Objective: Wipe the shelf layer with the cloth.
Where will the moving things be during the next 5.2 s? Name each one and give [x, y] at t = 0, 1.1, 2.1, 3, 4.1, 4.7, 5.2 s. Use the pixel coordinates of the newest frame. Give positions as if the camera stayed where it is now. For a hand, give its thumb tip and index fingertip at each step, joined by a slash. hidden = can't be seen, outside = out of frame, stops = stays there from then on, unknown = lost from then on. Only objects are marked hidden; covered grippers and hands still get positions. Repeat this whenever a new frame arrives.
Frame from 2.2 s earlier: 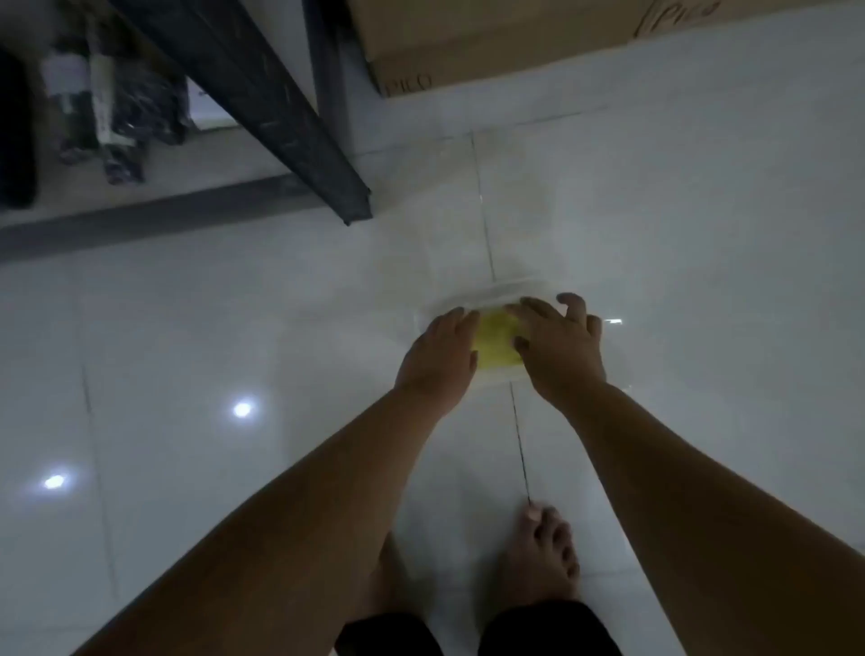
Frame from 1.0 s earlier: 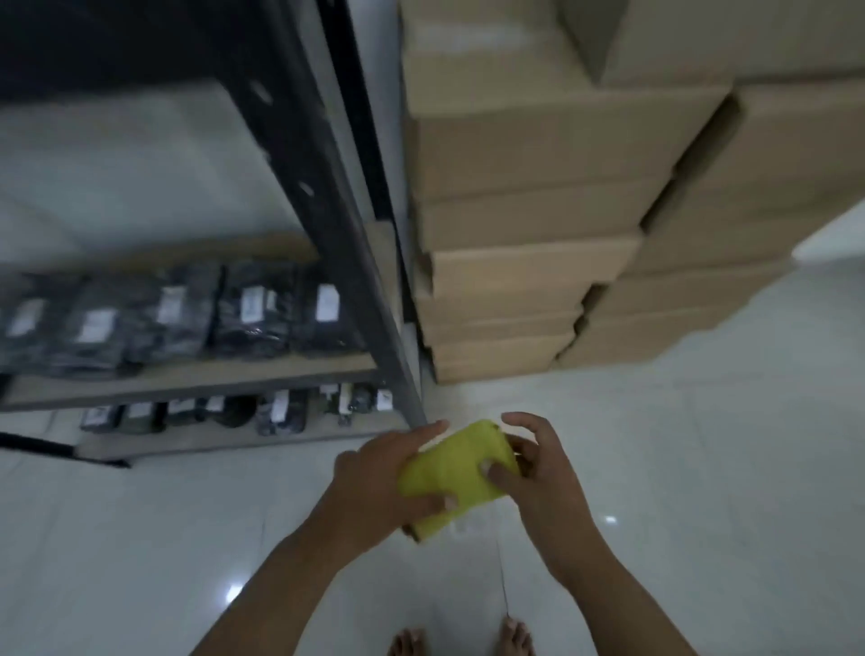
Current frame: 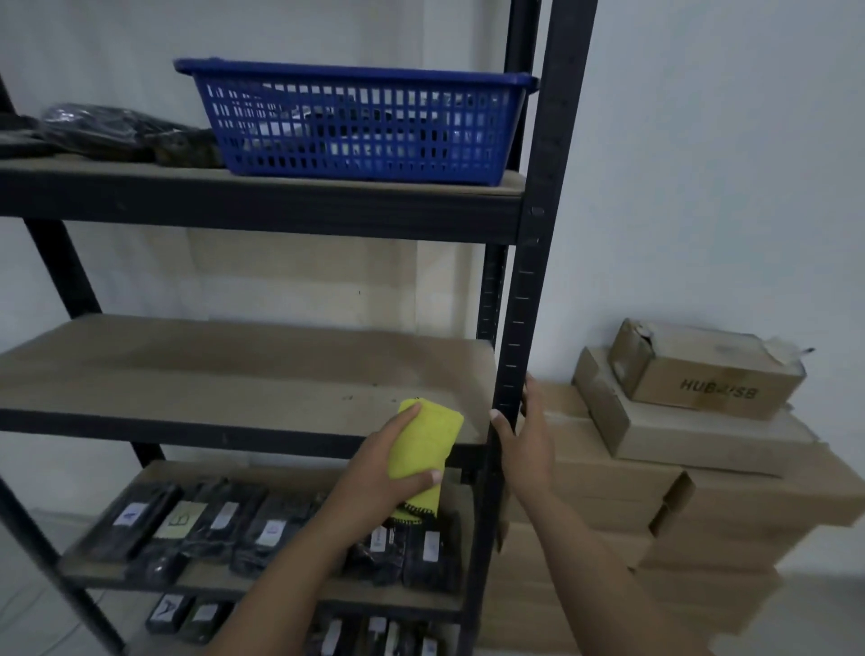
yellow cloth: [423, 457] [475, 427] [478, 392] [441, 391] [474, 394] [407, 365] [404, 364]
left hand: [442, 471]/[419, 397] [480, 433]/[502, 409] [461, 397]/[493, 384] [439, 394]/[456, 379] [344, 395]/[357, 388] [335, 393]/[348, 382] [321, 393]/[330, 379]
right hand: [491, 409]/[520, 372] [493, 401]/[504, 371] [494, 401]/[510, 375] [491, 396]/[504, 373] [462, 411]/[485, 387] [413, 369]/[409, 354] [407, 366]/[403, 359]

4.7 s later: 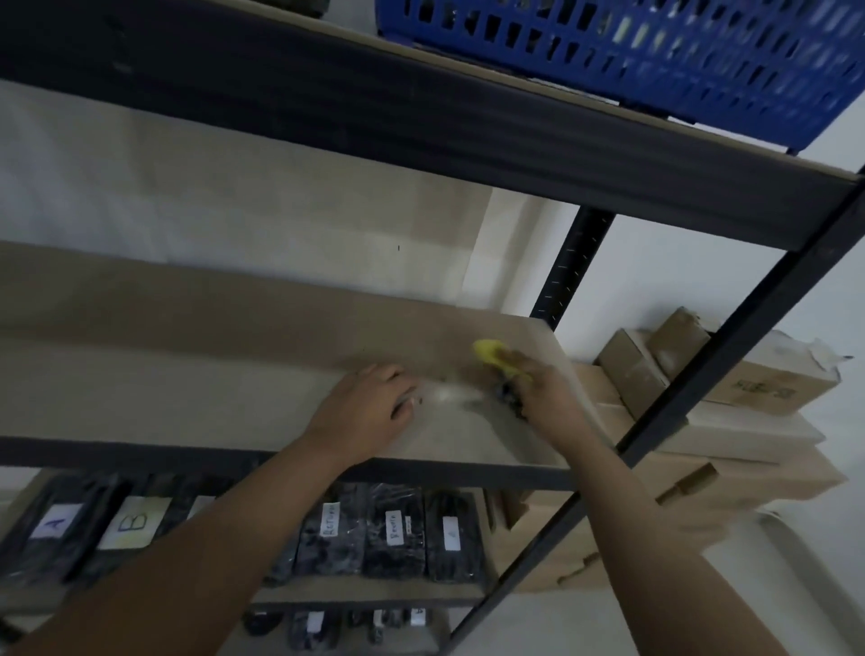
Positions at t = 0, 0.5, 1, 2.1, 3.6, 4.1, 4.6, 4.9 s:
yellow cloth: [501, 365] [473, 353] [493, 333] [485, 315] [433, 375] [535, 390] [531, 404] [444, 413]
left hand: [409, 399]/[418, 381] [390, 399]/[392, 375] [380, 405]/[371, 368] stops
right hand: [515, 372]/[501, 350] [480, 358]/[468, 346] [497, 338]/[487, 332] [500, 318]/[487, 308] [441, 381]/[423, 363] [539, 388]/[533, 366] [548, 399]/[546, 388] [459, 411]/[454, 390]

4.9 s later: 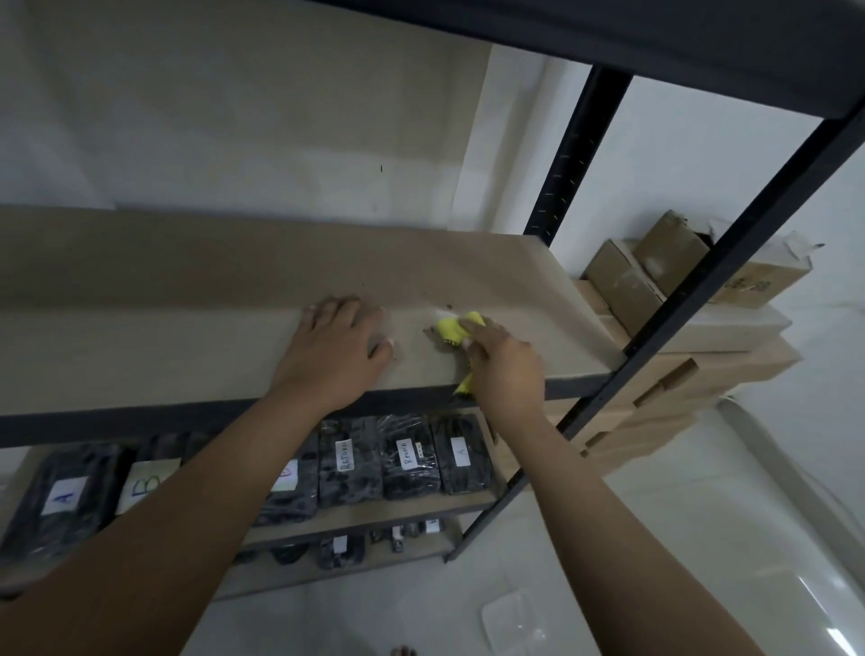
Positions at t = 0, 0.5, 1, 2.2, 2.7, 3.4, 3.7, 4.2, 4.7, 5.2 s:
yellow cloth: [459, 338] [520, 275] [448, 238] [434, 302] [481, 333] [483, 308] [490, 315] [417, 240] [359, 308] [384, 286]
left hand: [390, 338]/[382, 305] [387, 337]/[380, 302] [395, 340]/[384, 297] [389, 342]/[382, 299] [379, 336]/[380, 300] [358, 325]/[366, 294] [328, 334]/[310, 301] [316, 333]/[305, 296] [308, 334]/[302, 299] [308, 335]/[304, 295]
right hand: [475, 335]/[467, 314] [534, 270]/[528, 257] [451, 231]/[444, 219] [435, 297]/[422, 286] [478, 316]/[456, 299] [486, 291]/[477, 276] [485, 326]/[478, 288] [411, 244]/[416, 232] [370, 311]/[345, 300] [392, 288]/[381, 275]

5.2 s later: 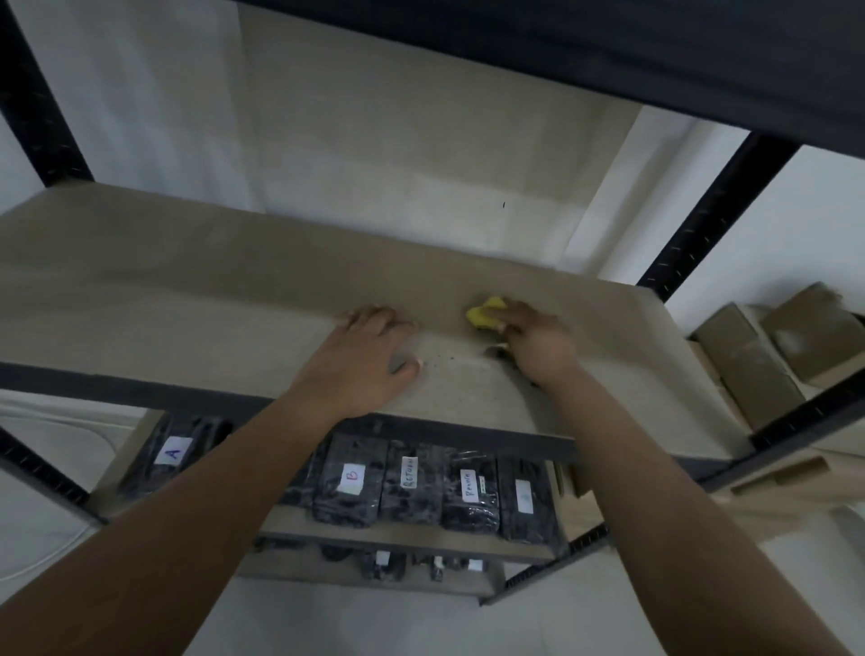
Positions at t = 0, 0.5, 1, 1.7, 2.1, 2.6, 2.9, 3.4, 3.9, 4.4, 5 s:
yellow cloth: [491, 321] [563, 377] [532, 373] [442, 330] [485, 269] [482, 274] [414, 251] [498, 309] [399, 364] [461, 368] [465, 297]
left hand: [419, 360]/[417, 319] [395, 354]/[394, 315] [355, 349]/[364, 315] [353, 342]/[364, 314] [353, 341]/[364, 312] [333, 336]/[341, 330] [333, 338]/[341, 327] [325, 378]/[340, 319] [313, 389]/[334, 327] [293, 404]/[287, 359] [297, 398]/[279, 356]
right hand: [499, 325]/[488, 309] [586, 386]/[575, 367] [552, 357]/[539, 325] [437, 343]/[430, 303] [486, 277]/[486, 256] [495, 276]/[483, 259] [421, 257]/[416, 241] [514, 313]/[502, 292] [412, 379]/[392, 353] [463, 393]/[464, 372] [461, 303]/[472, 283]

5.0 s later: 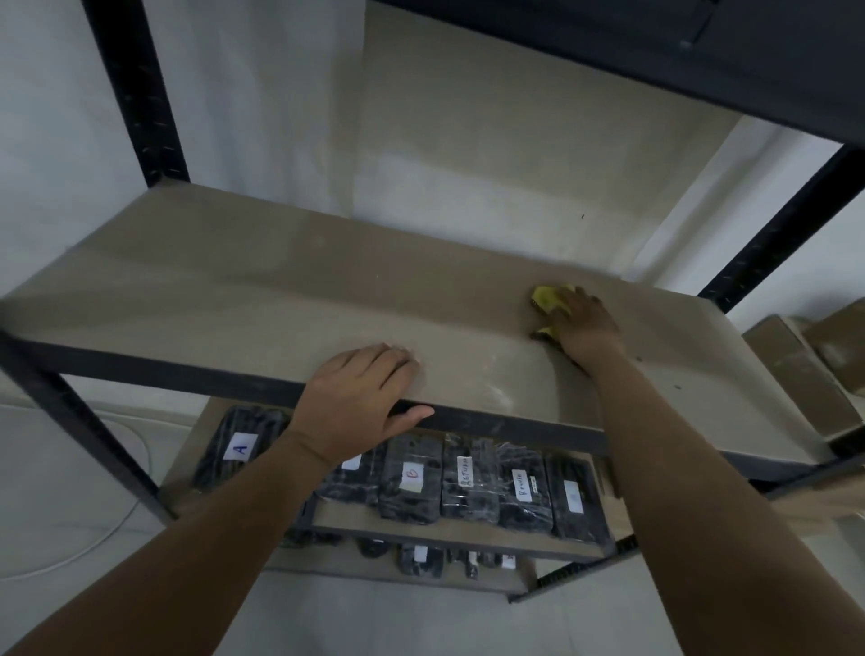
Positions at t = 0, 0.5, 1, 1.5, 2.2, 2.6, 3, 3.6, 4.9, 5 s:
yellow cloth: [549, 304] [480, 342] [499, 336] [453, 439] [433, 331] [531, 293] [471, 248] [492, 258] [391, 337] [437, 335]
left hand: [428, 399]/[404, 358] [427, 400]/[407, 346] [365, 401]/[367, 359] [367, 403]/[371, 366] [376, 348]/[386, 305] [362, 331]/[371, 300] [360, 330]/[371, 299] [360, 328]/[372, 296] [316, 328]/[334, 315] [314, 338]/[331, 319]
right hand: [548, 310]/[554, 291] [487, 349]/[469, 333] [508, 337]/[488, 327] [469, 437]/[436, 427] [439, 339]/[428, 312] [539, 287]/[539, 281] [481, 248]/[476, 242] [494, 241]/[485, 236] [389, 328]/[377, 319] [425, 307]/[417, 296]

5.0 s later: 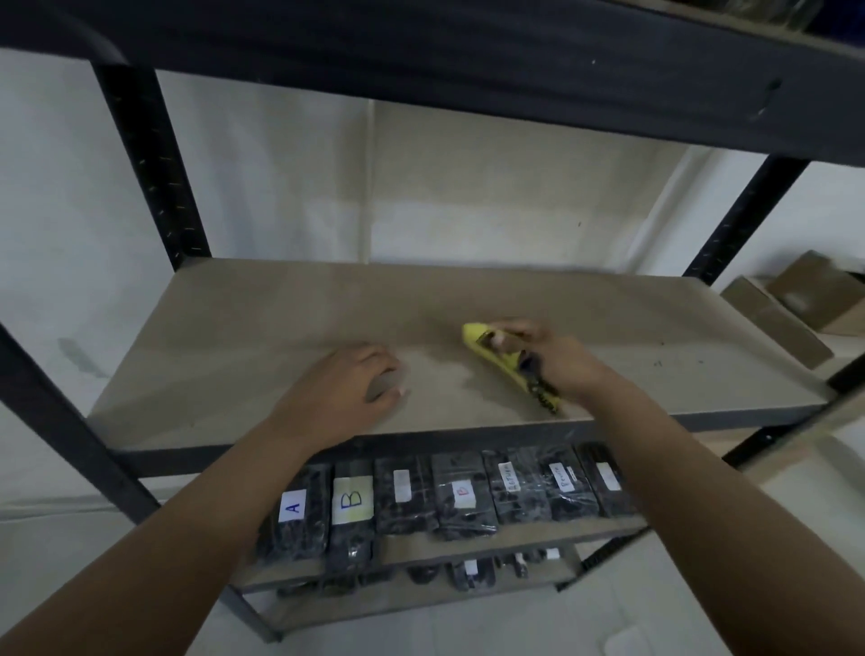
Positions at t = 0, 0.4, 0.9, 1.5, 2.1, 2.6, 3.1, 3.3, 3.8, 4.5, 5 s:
yellow cloth: [506, 360] [560, 356] [518, 366] [414, 346] [459, 309] [465, 309] [446, 283] [410, 265] [381, 337] [368, 338] [525, 349]
left hand: [406, 387]/[400, 364] [381, 417]/[375, 369] [381, 407]/[376, 368] [369, 394]/[367, 352] [368, 383]/[364, 346] [360, 382]/[356, 349] [347, 384]/[349, 344] [346, 382]/[347, 344] [344, 389]/[343, 357] [333, 385]/[334, 369] [293, 391]/[293, 354]
right hand: [491, 337]/[478, 328] [566, 358]/[559, 334] [526, 351]/[507, 362] [425, 337]/[408, 326] [468, 300]/[458, 286] [466, 297]/[459, 285] [452, 294]/[447, 271] [413, 277]/[409, 252] [405, 350]/[374, 342] [390, 353]/[362, 343] [539, 378]/[532, 346]

